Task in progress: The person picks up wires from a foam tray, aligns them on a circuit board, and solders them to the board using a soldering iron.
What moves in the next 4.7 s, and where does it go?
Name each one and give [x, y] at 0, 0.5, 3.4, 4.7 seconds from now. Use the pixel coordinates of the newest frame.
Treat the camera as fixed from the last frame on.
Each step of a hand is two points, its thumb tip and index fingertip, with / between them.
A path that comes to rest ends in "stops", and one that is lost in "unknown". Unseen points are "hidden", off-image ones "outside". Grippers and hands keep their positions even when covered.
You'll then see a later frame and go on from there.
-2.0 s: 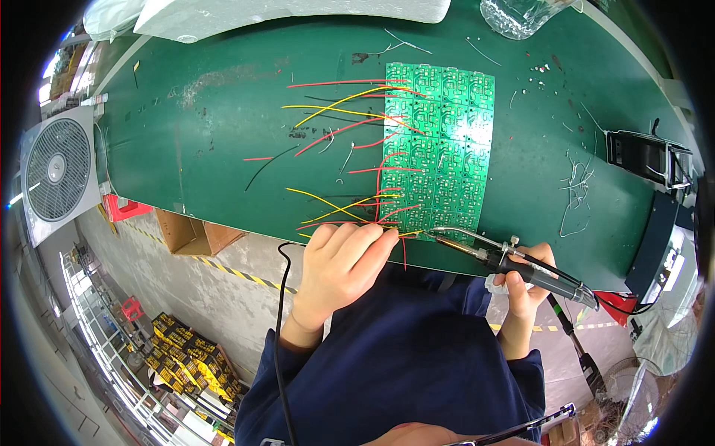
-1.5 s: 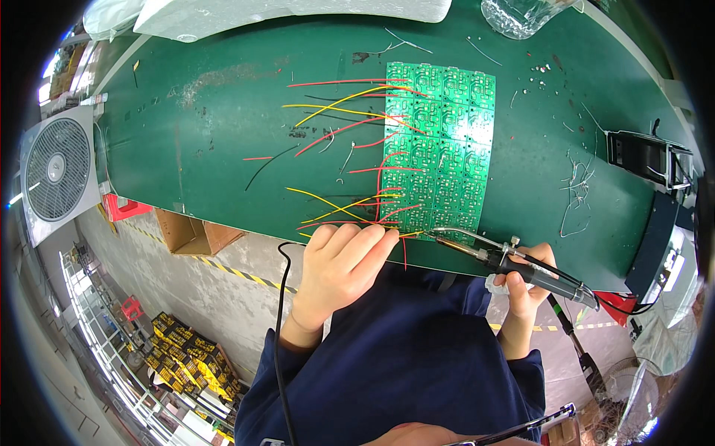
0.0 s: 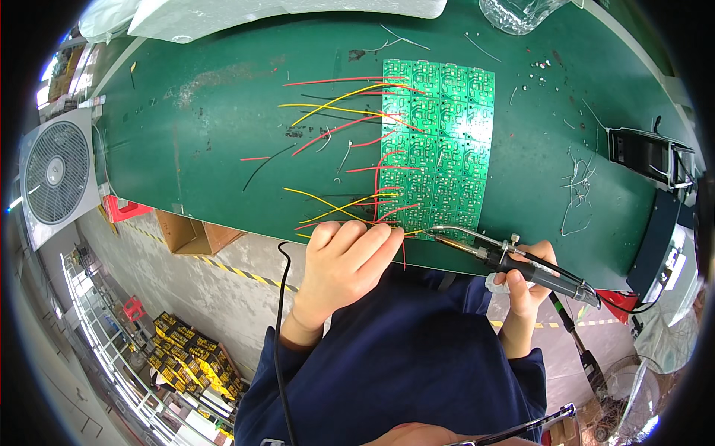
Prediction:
yellow wire: [411, 232] [414, 237] [318, 232] [318, 232]

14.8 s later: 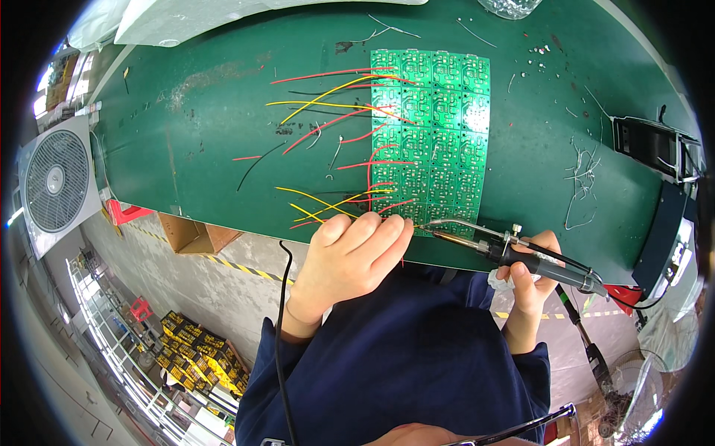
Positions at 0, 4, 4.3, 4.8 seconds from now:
yellow wire: [316, 219] [316, 219] [317, 216] [356, 199]

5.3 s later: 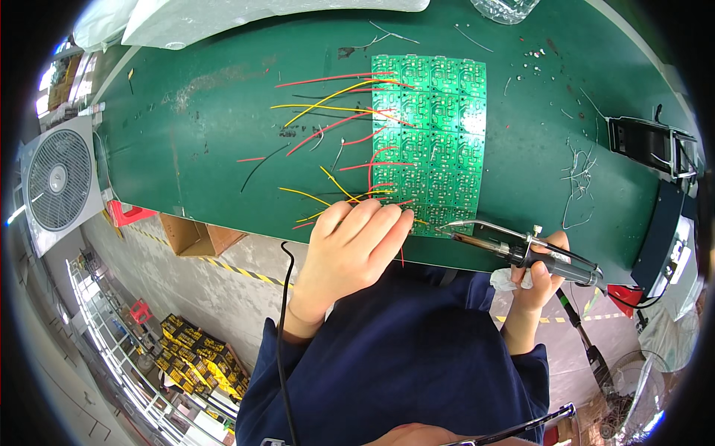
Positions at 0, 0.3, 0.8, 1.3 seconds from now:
soldering iron with solder feeder: [538, 260] [539, 260] [539, 260] [524, 263]
yellow wire: [350, 196] [346, 193] [321, 223] [321, 217]
left hand: [394, 228]/[406, 216] [397, 227]/[406, 220] [393, 248]/[401, 235] [388, 240]/[399, 225]
right hand: [538, 264]/[537, 246] [539, 264]/[538, 246] [540, 264]/[539, 248] [519, 266]/[526, 255]

